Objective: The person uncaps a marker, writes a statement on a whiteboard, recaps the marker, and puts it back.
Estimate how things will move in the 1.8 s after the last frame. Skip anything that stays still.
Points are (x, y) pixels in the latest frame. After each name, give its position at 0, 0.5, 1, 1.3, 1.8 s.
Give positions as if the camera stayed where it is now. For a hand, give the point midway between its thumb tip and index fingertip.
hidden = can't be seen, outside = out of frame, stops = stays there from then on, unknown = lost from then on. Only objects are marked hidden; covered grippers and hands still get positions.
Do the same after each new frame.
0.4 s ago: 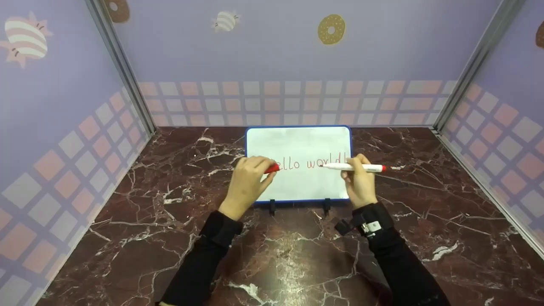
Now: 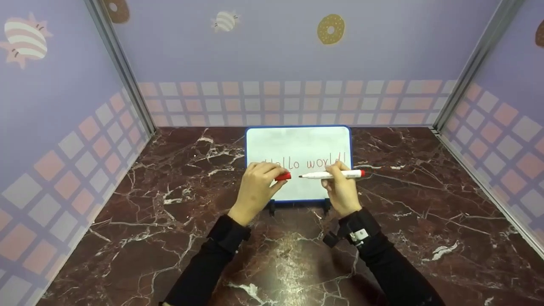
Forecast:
red marker cap: (283, 177) (291, 181) stops
left hand: (284, 173) (292, 178) (297, 179) (297, 178) (294, 175)
right hand: (327, 168) (321, 171) (317, 173) (316, 172) (313, 164)

